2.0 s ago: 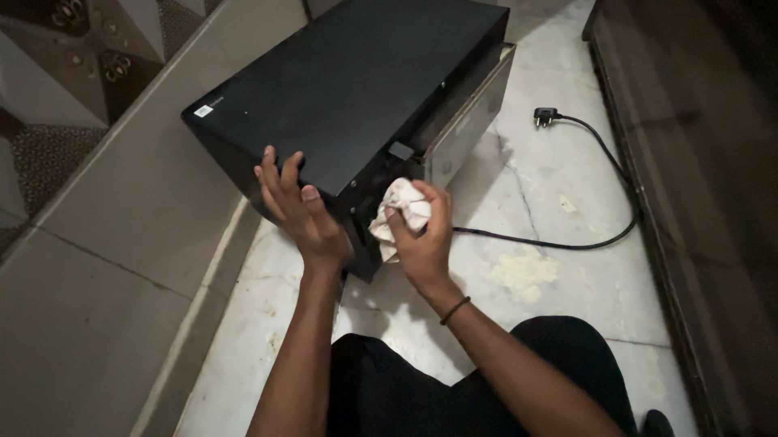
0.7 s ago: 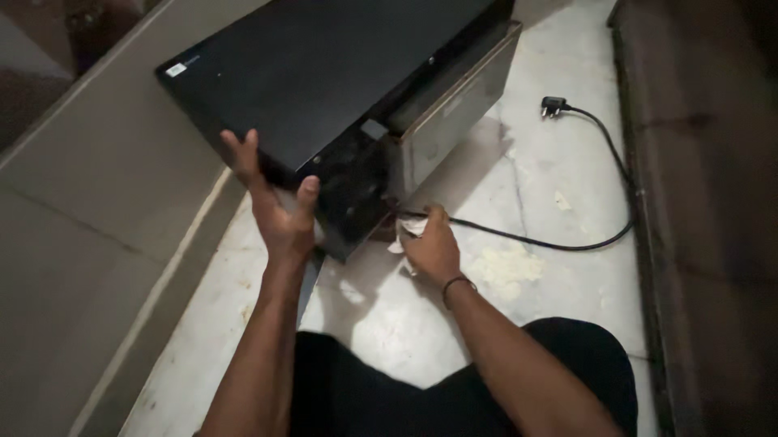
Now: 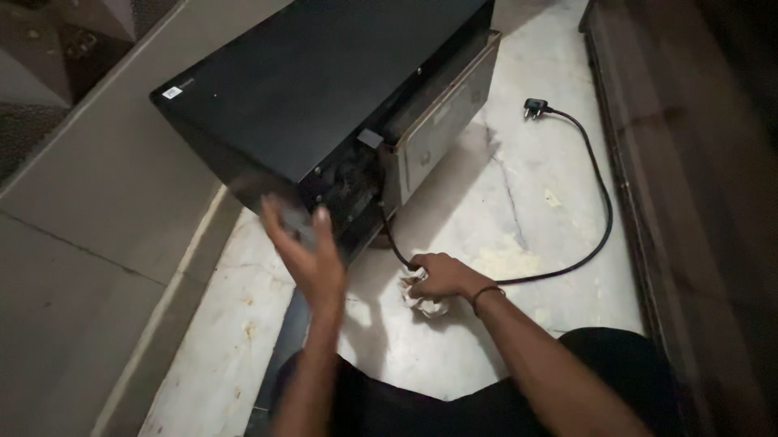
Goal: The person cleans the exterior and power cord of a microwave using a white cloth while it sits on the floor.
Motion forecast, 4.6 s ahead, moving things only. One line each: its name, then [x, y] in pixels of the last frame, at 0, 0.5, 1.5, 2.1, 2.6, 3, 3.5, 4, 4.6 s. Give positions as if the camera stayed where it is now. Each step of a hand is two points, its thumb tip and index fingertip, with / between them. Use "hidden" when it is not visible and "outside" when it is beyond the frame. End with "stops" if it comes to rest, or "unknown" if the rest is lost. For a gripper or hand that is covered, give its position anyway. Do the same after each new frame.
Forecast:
white cloth: [422, 295] [425, 297] [406, 177] [392, 165] [396, 164] [401, 195] [467, 180] [399, 165] [402, 173]
black power cord with plug: [601, 246] [596, 256] [589, 258] [591, 257] [593, 254] [594, 258] [583, 250] [590, 255] [583, 253]
left hand: [324, 212]/[264, 202] [393, 239]/[391, 229] [398, 238]/[393, 224] [396, 239]/[398, 227] [400, 237]/[401, 226] [406, 249]/[399, 230] [415, 207]/[391, 175] [410, 219]/[403, 185] [415, 229]/[407, 191]
right hand: [413, 292]/[412, 265] [419, 292]/[412, 269] [398, 177]/[413, 150] [387, 166]/[400, 144] [386, 157]/[401, 139] [386, 189]/[406, 174] [465, 165]/[476, 158] [387, 162]/[405, 136] [394, 165]/[411, 147]

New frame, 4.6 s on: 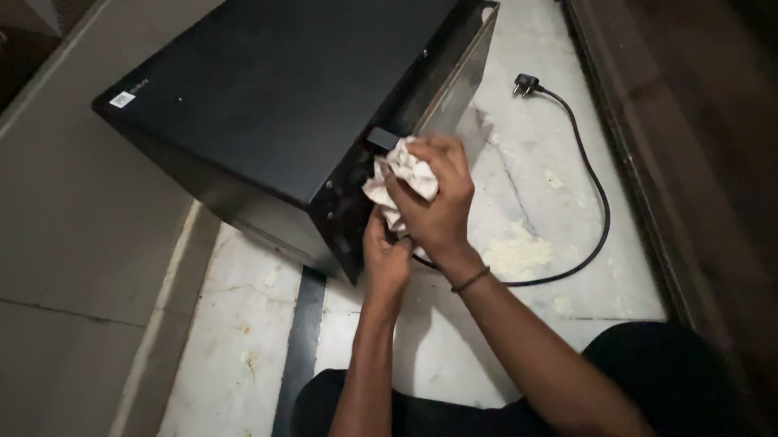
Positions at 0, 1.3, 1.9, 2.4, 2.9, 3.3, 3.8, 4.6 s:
white cloth: [400, 182] [404, 208] [415, 214] [412, 212] [410, 208] [405, 191] [468, 202] [399, 236]
black power cord with plug: [599, 248] [598, 256] [606, 248] [610, 243] [611, 245] [611, 244] [606, 243] [620, 266]
left hand: [414, 239]/[400, 197] [408, 237]/[399, 199] [411, 248]/[396, 191] [402, 248]/[396, 193] [405, 247]/[395, 196] [409, 249]/[395, 203] [416, 258]/[400, 248] [444, 282]/[443, 268]
right hand: [389, 174]/[407, 151] [396, 198]/[413, 176] [401, 205]/[416, 181] [400, 206]/[413, 178] [400, 199]/[413, 173] [395, 187]/[411, 162] [468, 190]/[472, 186] [397, 236]/[402, 215]

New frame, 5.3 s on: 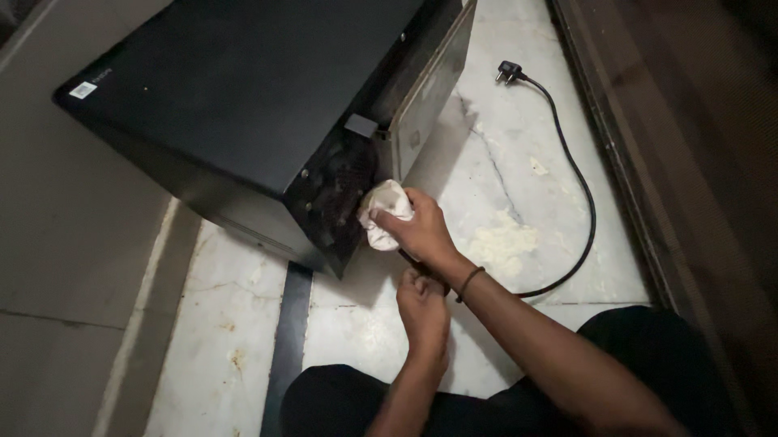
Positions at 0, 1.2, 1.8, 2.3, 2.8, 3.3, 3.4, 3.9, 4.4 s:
white cloth: [384, 214] [404, 239] [451, 261] [509, 284] [528, 293] [433, 262] [419, 253] [412, 259] [380, 269]
black power cord with plug: [587, 250] [587, 249] [591, 254] [605, 247] [605, 243] [592, 263] [594, 260] [589, 263] [604, 266]
left hand: [437, 275]/[437, 265] [457, 281]/[458, 275] [447, 292]/[451, 278] [425, 253]/[429, 248] [424, 257]/[426, 252] [396, 253]/[420, 256] [402, 251]/[415, 254] [394, 257]/[396, 249] [363, 270]/[374, 249]
right hand: [375, 215]/[385, 206] [395, 244]/[392, 232] [445, 271]/[439, 265] [513, 300]/[493, 287] [538, 309]/[511, 294] [425, 266]/[421, 253] [409, 251]/[409, 235] [432, 282]/[429, 257] [460, 242]/[452, 247]

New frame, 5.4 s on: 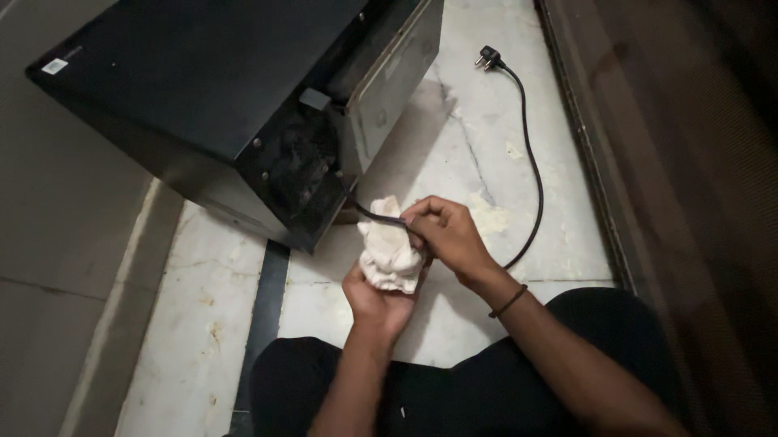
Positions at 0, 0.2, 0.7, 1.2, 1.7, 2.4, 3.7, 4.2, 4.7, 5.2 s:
white cloth: [389, 248] [386, 245] [366, 232] [379, 209] [366, 198] [361, 195] [356, 188] [378, 211] [371, 205] [356, 185]
black power cord with plug: [534, 233] [539, 230] [534, 238] [532, 248] [536, 247] [529, 255] [522, 246] stops
left hand: [368, 249]/[395, 225] [357, 253]/[384, 222] [344, 247]/[367, 217] [376, 209]/[380, 197] [358, 198]/[371, 193] [352, 187]/[364, 185] [346, 180]/[355, 173] [369, 204]/[383, 198] [358, 198]/[370, 194] [348, 175]/[356, 167]
right hand: [412, 220]/[405, 221] [417, 212]/[412, 212] [399, 245]/[396, 241] [402, 249]/[408, 242] [404, 246]/[405, 259] [402, 252]/[405, 268] [394, 254]/[400, 273] [399, 246]/[405, 263] [399, 246]/[403, 263] [395, 250]/[398, 268]

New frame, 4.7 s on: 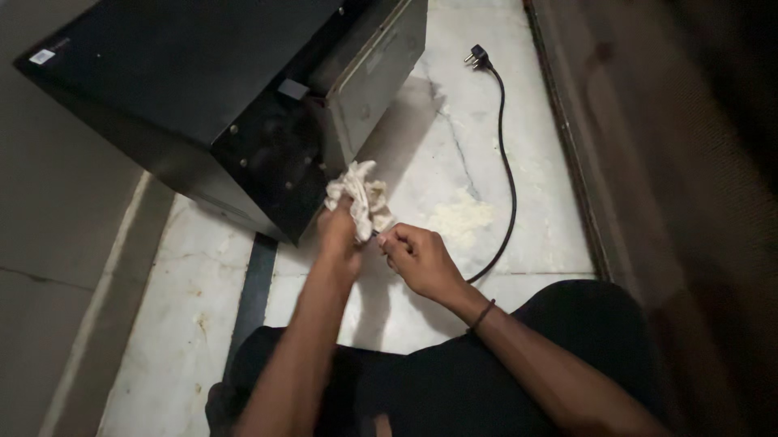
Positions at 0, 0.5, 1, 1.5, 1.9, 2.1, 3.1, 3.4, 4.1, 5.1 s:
white cloth: [359, 199] [345, 179] [363, 204] [355, 205] [369, 214] [363, 210] [356, 218] [360, 216] [357, 213] [397, 207]
black power cord with plug: [506, 240] [504, 239] [505, 237] [512, 239] [525, 217] [523, 209] [482, 213] [480, 213] [472, 222] [504, 212]
left hand: [346, 192]/[359, 189] [337, 170]/[346, 162] [353, 200]/[366, 195] [337, 196]/[356, 193] [351, 212]/[369, 200] [345, 212]/[361, 199] [345, 219]/[355, 204] [345, 214]/[355, 200] [333, 215]/[358, 195] [406, 236]/[383, 219]
right hand: [382, 238]/[387, 256] [377, 242]/[381, 260] [376, 242]/[384, 259] [416, 300]/[387, 251] [466, 272]/[470, 274] [455, 252]/[460, 258] [418, 233]/[419, 232] [407, 235]/[412, 231] [397, 234]/[398, 219] [430, 217]/[411, 184]

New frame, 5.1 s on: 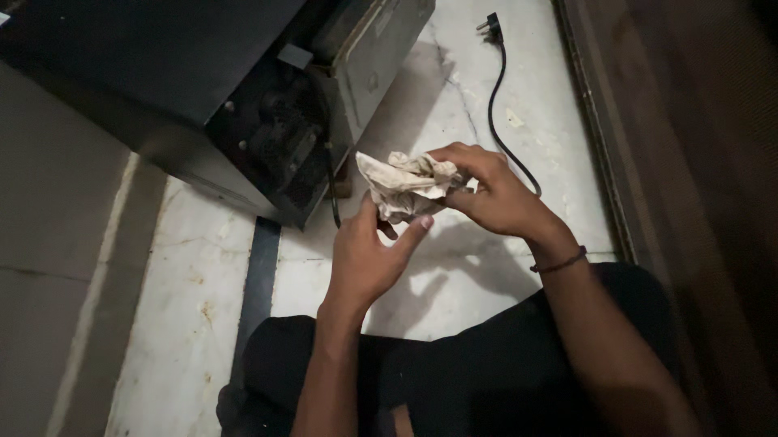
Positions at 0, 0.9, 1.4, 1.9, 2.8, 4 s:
white cloth: [407, 185] [402, 148] [505, 110] [456, 133] [454, 146] [445, 139]
black power cord with plug: [523, 188] [498, 141] [494, 139] [480, 148] [480, 155] [476, 145]
left hand: [417, 216]/[392, 198] [409, 205]/[390, 178] [396, 203]/[396, 198] [400, 197]/[399, 195] [389, 201]/[388, 200] [392, 199]/[388, 192]
right hand: [442, 194]/[421, 159] [399, 165]/[387, 163] [497, 110]/[501, 89] [453, 132]/[454, 119] [451, 146]/[452, 147] [444, 140]/[446, 127]

